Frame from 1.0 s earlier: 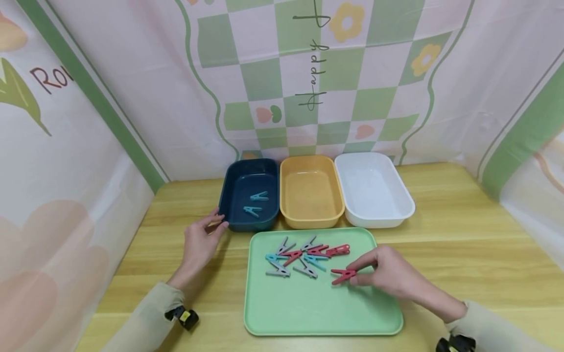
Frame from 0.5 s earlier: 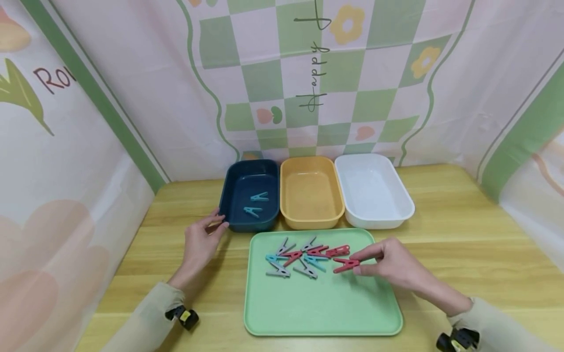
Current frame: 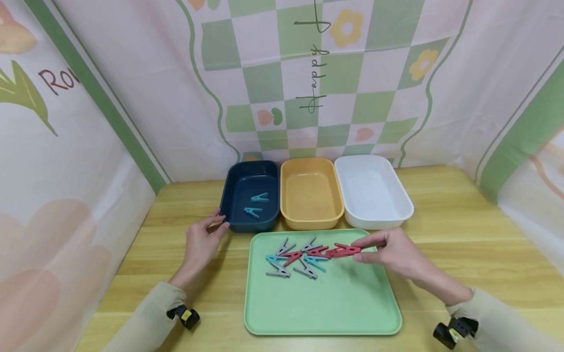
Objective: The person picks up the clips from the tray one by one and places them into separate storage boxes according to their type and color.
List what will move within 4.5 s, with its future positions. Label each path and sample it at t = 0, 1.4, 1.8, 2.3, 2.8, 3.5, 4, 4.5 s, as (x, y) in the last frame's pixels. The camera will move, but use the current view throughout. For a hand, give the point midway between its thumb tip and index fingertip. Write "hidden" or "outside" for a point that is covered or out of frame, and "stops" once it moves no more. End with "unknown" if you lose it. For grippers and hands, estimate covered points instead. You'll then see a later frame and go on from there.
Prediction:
red clothespin: (347, 249) (319, 197) (316, 188) (309, 184) (306, 183) (302, 186) (299, 190) (298, 201)
right hand: (364, 252) (337, 198) (332, 188) (325, 184) (323, 184) (318, 187) stops

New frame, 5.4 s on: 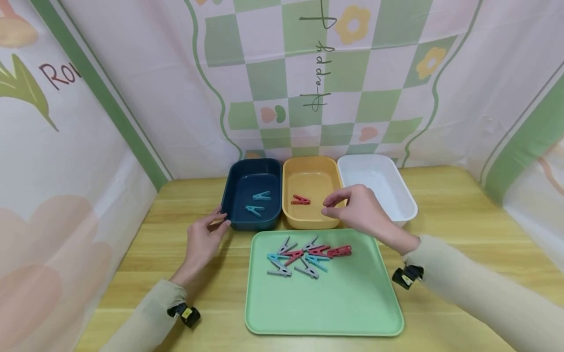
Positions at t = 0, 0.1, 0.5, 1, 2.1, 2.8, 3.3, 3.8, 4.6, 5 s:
turquoise clothespin: (317, 261) (317, 261) (317, 261) (317, 261) (317, 261) (317, 261) (319, 264) (325, 269) (331, 272) (333, 272)
right hand: (335, 210) (338, 216) (352, 235) (356, 256) (351, 271) (337, 272) (341, 274) (346, 273) (351, 275) (353, 277)

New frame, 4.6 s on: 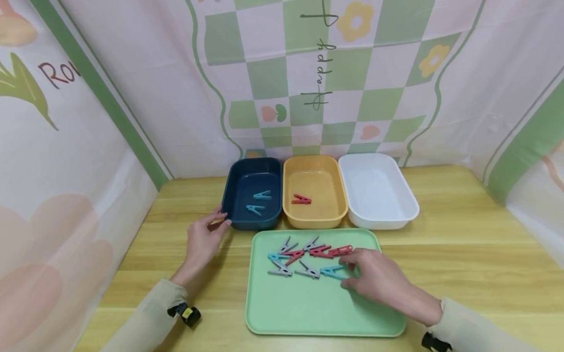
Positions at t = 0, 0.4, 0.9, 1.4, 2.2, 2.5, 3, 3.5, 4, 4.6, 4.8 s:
turquoise clothespin: (332, 272) (334, 273) (336, 274) (336, 275) (337, 264) (337, 259) (333, 251) (326, 234) (313, 216) (295, 201) (289, 198)
right hand: (353, 275) (354, 277) (356, 277) (356, 277) (356, 266) (356, 261) (353, 253) (346, 237) (332, 217) (313, 203) (307, 198)

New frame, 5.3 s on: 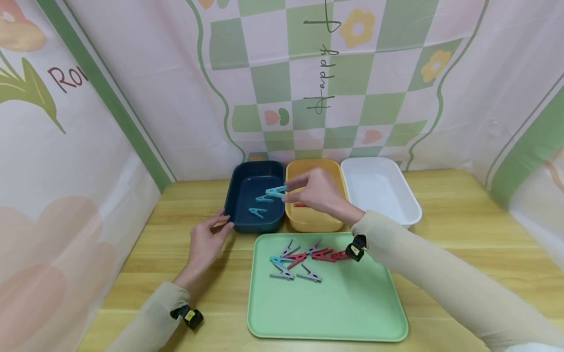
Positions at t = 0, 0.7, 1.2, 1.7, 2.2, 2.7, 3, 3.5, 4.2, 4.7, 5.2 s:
turquoise clothespin: (277, 192) (268, 189) (260, 188) (256, 189) (254, 192) (252, 193) (251, 194) (260, 202) stops
right hand: (295, 193) (285, 190) (277, 187) (272, 189) (270, 191) (267, 192) (265, 193) (270, 190) (290, 208) (316, 229) (341, 245)

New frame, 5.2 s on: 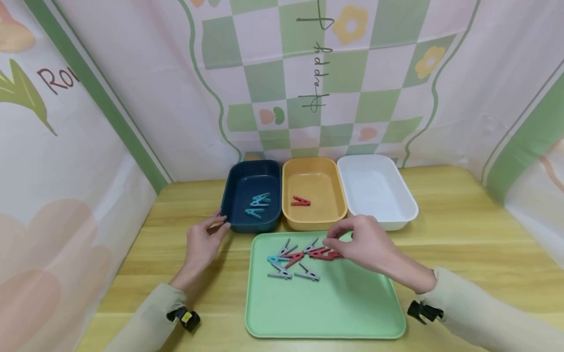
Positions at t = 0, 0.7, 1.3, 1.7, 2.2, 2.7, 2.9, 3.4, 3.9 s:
right hand: (337, 243) (352, 259) (360, 249) (362, 257) (358, 257) (361, 261) (361, 261) (363, 261) (366, 261)

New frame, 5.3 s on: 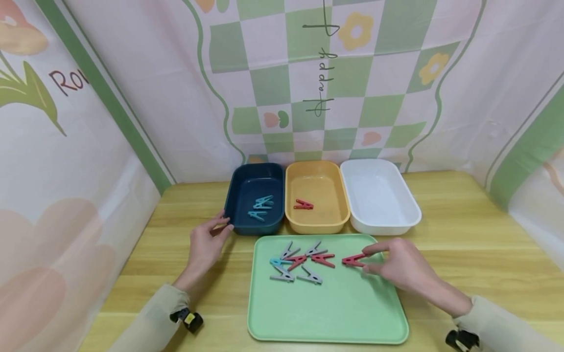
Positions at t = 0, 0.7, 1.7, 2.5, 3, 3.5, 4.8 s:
red clothespin: (353, 260) (358, 254) (361, 228) (353, 198) (341, 184) (325, 183) (311, 189)
right hand: (373, 262) (379, 256) (384, 230) (375, 200) (361, 186) (344, 183) (327, 189)

